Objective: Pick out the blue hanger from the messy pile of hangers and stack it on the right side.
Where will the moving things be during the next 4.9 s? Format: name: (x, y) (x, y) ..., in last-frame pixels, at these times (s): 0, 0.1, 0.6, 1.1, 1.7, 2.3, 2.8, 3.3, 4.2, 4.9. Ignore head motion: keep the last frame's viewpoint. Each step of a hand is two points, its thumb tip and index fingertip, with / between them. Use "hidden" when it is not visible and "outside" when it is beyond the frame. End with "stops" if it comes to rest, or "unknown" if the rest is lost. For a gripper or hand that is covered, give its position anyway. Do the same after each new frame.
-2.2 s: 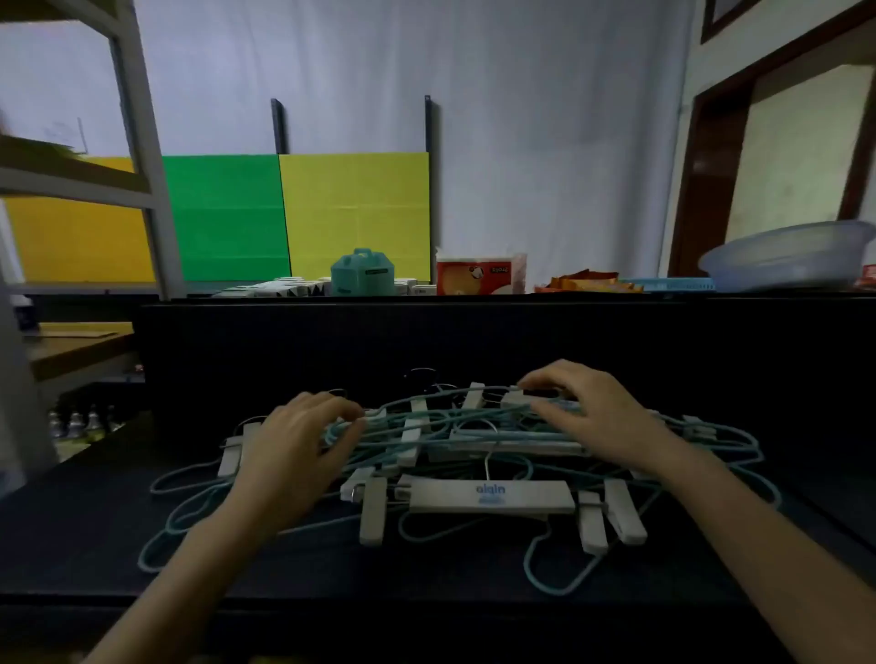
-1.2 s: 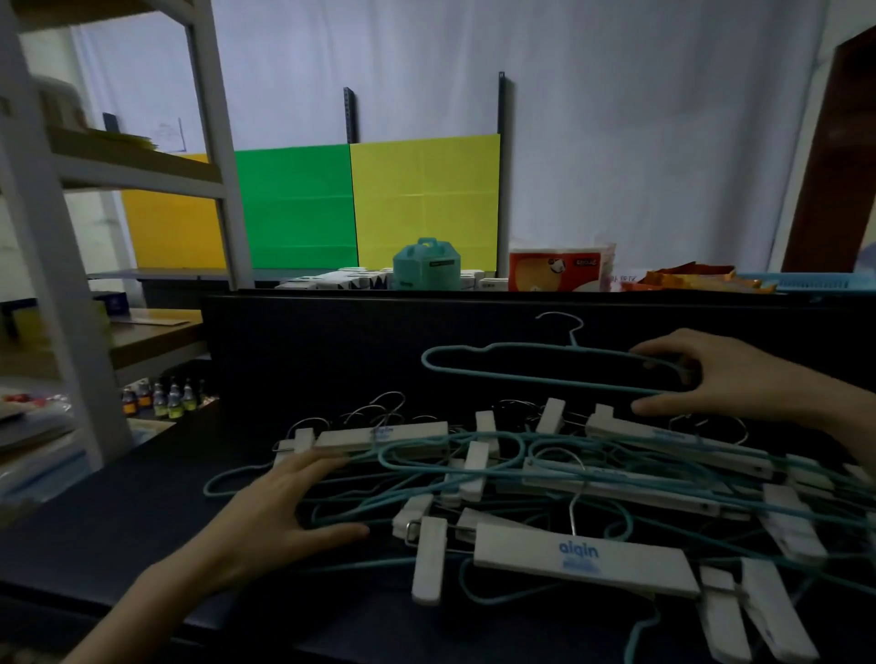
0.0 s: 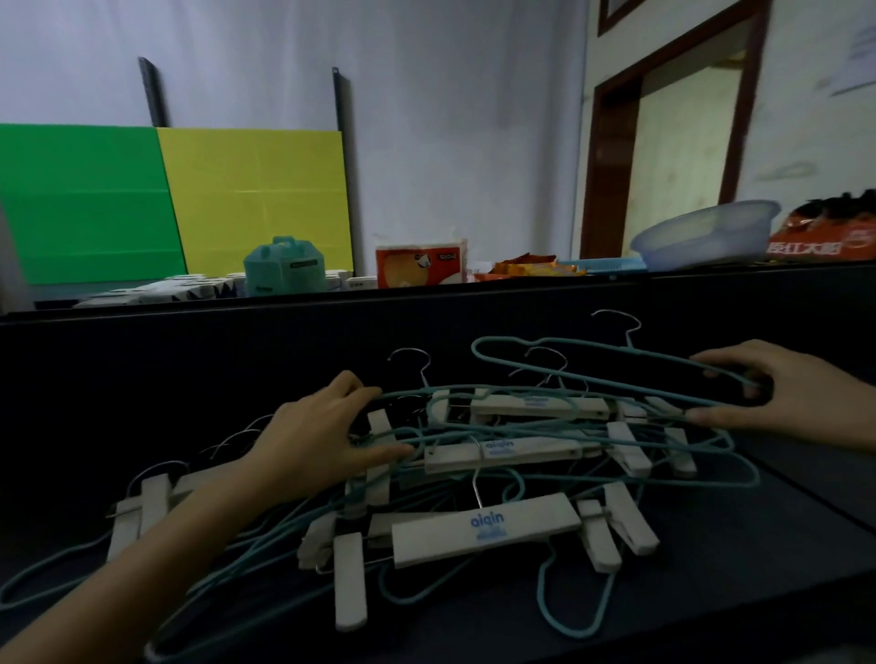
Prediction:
blue hanger: (619, 371) (627, 376) (695, 387) (862, 378) outside outside outside outside stops
blue hanger: (445, 415) (450, 416) (576, 419) (636, 356) outside outside outside outside hidden hidden
left hand: (419, 450)/(390, 374) (414, 451)/(391, 377) (534, 444)/(512, 384) (637, 391)/(569, 331) outside/(849, 389) outside/(860, 421) (827, 426)/(803, 418) (871, 462)/(827, 452) outside/(457, 648) (269, 568)/(201, 507)
right hand: (712, 427)/(677, 355) (721, 433)/(685, 360) (809, 450)/(761, 374) outside outside outside outside outside (579, 462)/(541, 422) (450, 444)/(430, 387)

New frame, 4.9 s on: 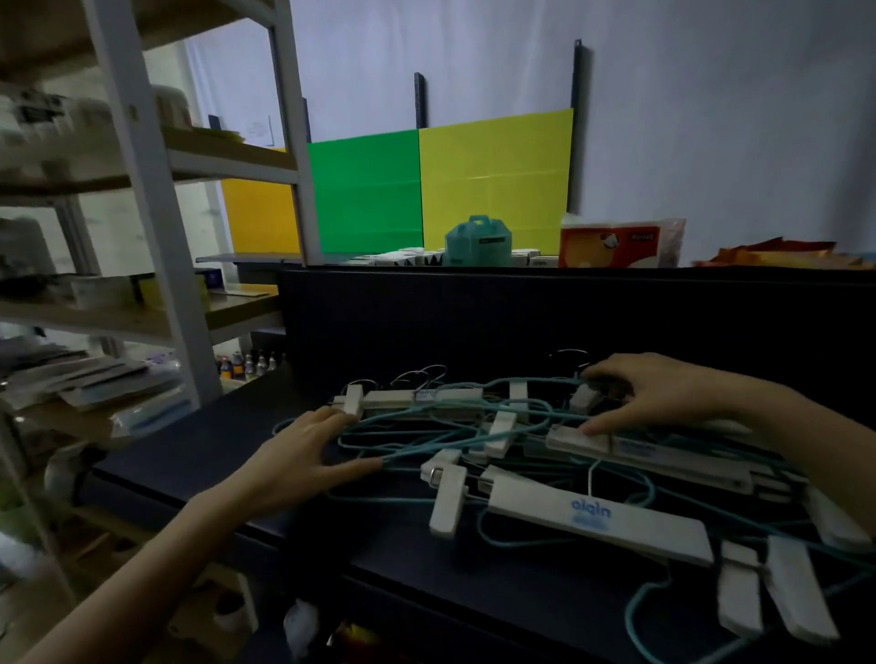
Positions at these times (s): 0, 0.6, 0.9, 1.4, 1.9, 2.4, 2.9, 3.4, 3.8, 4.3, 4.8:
blue hanger: (591, 400) (587, 379) (614, 372) (658, 393) outside hidden hidden hidden outside outside outside
blue hanger: (418, 430) (387, 426) (385, 421) (402, 383) (545, 423) outside hidden outside outside outside hidden
left hand: (390, 459)/(369, 409) (351, 447)/(371, 387) (349, 437)/(373, 374) (364, 409)/(375, 366) (489, 447)/(506, 363) outside unknown
right hand: (573, 425)/(574, 369) (564, 406)/(578, 338) (572, 409)/(606, 334) (595, 436)/(650, 349) outside unknown

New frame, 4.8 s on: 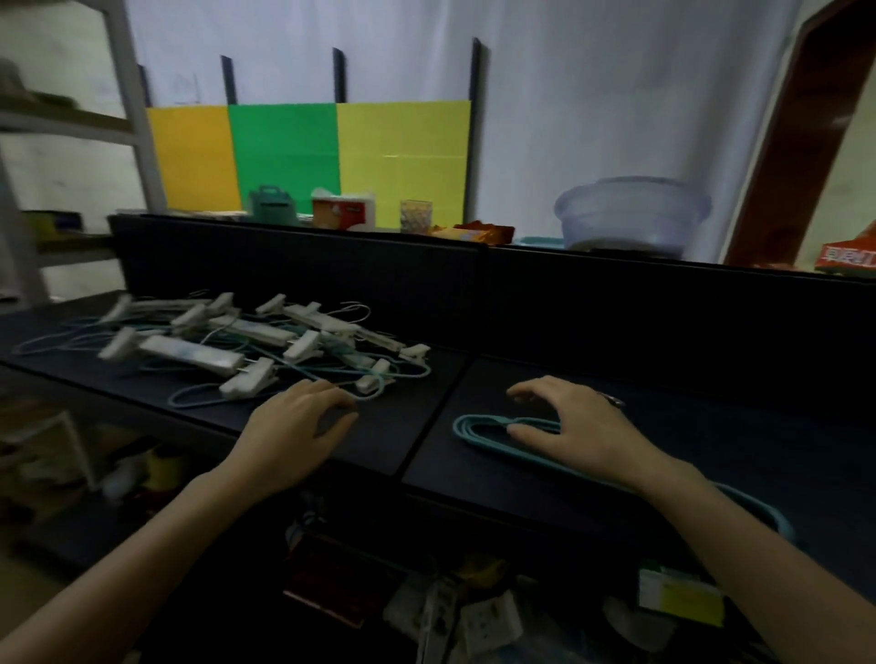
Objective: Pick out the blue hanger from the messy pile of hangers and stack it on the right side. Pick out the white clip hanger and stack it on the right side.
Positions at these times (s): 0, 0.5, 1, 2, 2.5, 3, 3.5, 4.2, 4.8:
white clip hanger: (322, 319) (322, 319) (322, 319) (313, 274) (303, 278) (382, 331) (806, 591) outside outside
white clip hanger: (189, 353) (189, 353) (189, 353) (201, 358) (211, 335) (294, 357) (515, 482) outside outside
left hand: (360, 405)/(363, 389) (156, 390)/(170, 386) (118, 345)/(131, 345) (154, 348)/(202, 341) (150, 321)/(196, 319) (211, 344)/(267, 336) (434, 485)/(491, 449) outside outside
right hand: (502, 422)/(500, 382) (326, 376)/(336, 352) (285, 310)/(304, 302) (297, 280)/(317, 267) (289, 290)/(310, 275) (367, 350)/(396, 327) (796, 651)/(828, 597) outside outside

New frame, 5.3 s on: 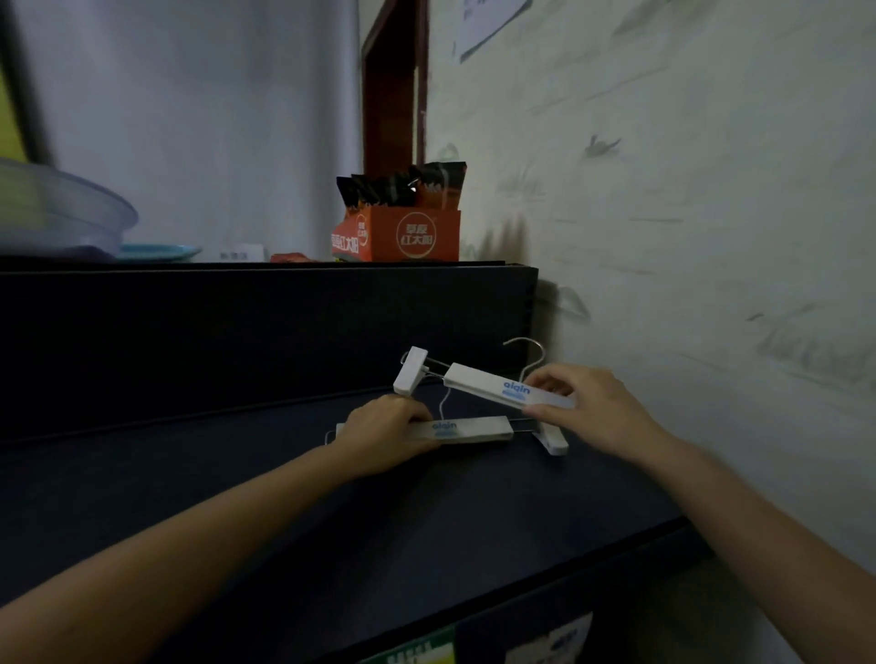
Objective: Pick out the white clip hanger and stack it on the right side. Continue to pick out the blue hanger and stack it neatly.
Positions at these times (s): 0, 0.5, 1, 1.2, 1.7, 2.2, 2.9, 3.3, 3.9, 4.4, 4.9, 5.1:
white clip hanger: (513, 390) (446, 402) (438, 400) (435, 400) (417, 403) stops
left hand: (444, 435)/(435, 420) (330, 433)/(322, 426) (281, 458)/(274, 449) (240, 477)/(228, 470) outside unknown
right hand: (523, 407)/(519, 387) (460, 409)/(450, 386) (452, 403)/(441, 390) (437, 391)/(430, 377) outside unknown

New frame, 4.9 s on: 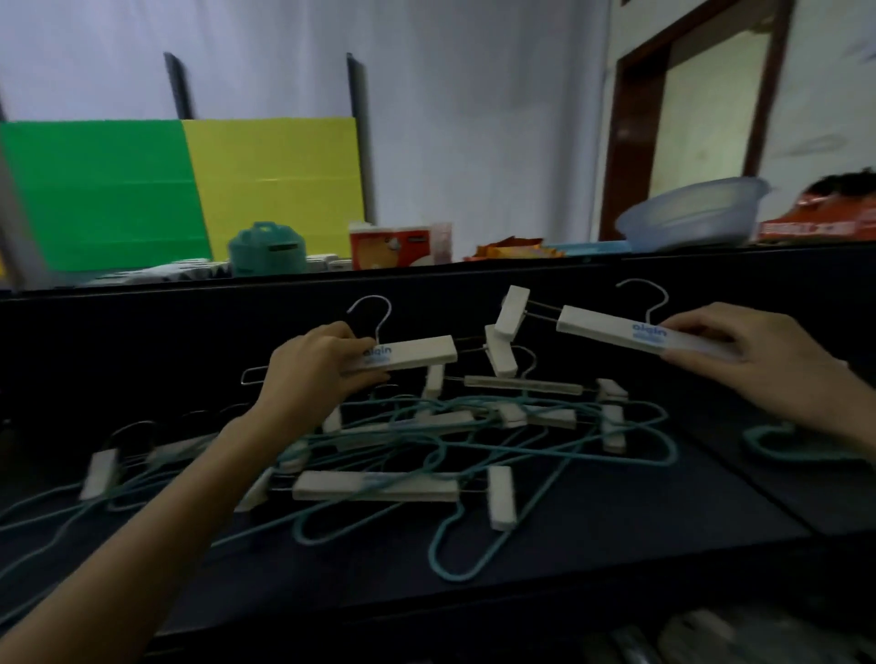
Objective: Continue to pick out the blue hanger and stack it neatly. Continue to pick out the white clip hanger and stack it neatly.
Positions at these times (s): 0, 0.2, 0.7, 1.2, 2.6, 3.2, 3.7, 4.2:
white clip hanger: (647, 335) (822, 354) outside outside outside outside stops
white clip hanger: (376, 356) (517, 363) outside outside outside outside stops
left hand: (387, 365)/(377, 330) (537, 369)/(520, 333) outside outside outside outside outside outside
right hand: (663, 354)/(652, 328) (861, 375)/(841, 345) outside outside outside outside outside outside

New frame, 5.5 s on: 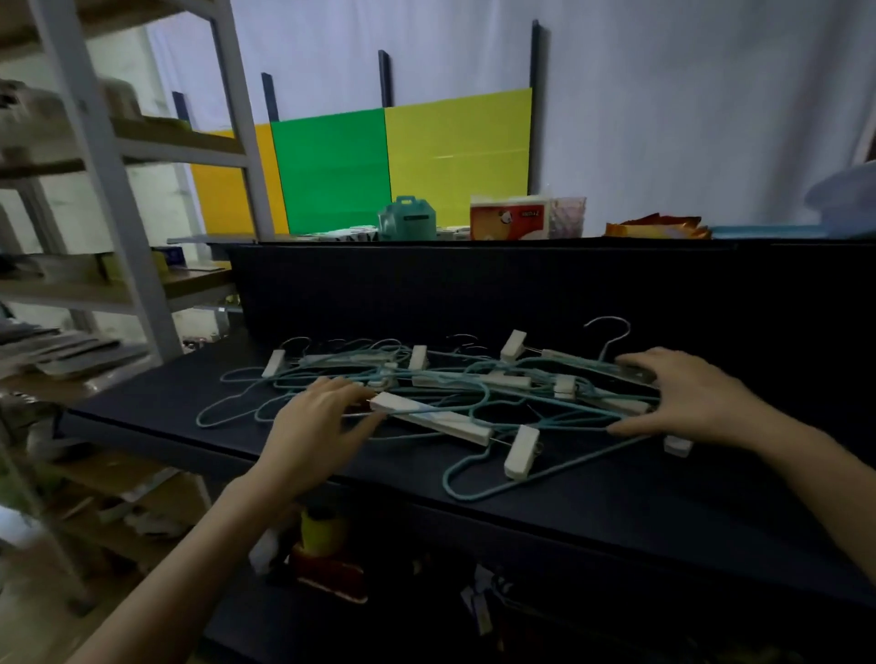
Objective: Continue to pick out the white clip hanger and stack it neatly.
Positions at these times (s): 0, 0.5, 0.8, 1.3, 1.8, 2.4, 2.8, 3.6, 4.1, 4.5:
blue hanger: (602, 390) (645, 379) (646, 375) outside outside outside (867, 480) outside outside hidden
blue hanger: (376, 400) (370, 395) (370, 375) (582, 373) outside outside outside hidden hidden hidden
white clip hanger: (591, 364) (591, 364) (591, 364) (591, 364) (591, 364) (591, 364) (591, 364) (591, 364) (593, 364) (639, 301)
left hand: (391, 408)/(379, 385) (347, 417)/(345, 369) (347, 396)/(347, 340) (579, 410)/(553, 316) outside outside (864, 482)/(808, 438) (527, 383)/(522, 378) (408, 384)/(409, 381) (434, 375)/(432, 352)
right hand: (598, 429)/(608, 353) (613, 421)/(649, 349) (598, 420)/(631, 344) outside outside outside outside (702, 383)/(682, 373) (600, 370)/(609, 377) (645, 312)/(656, 306)

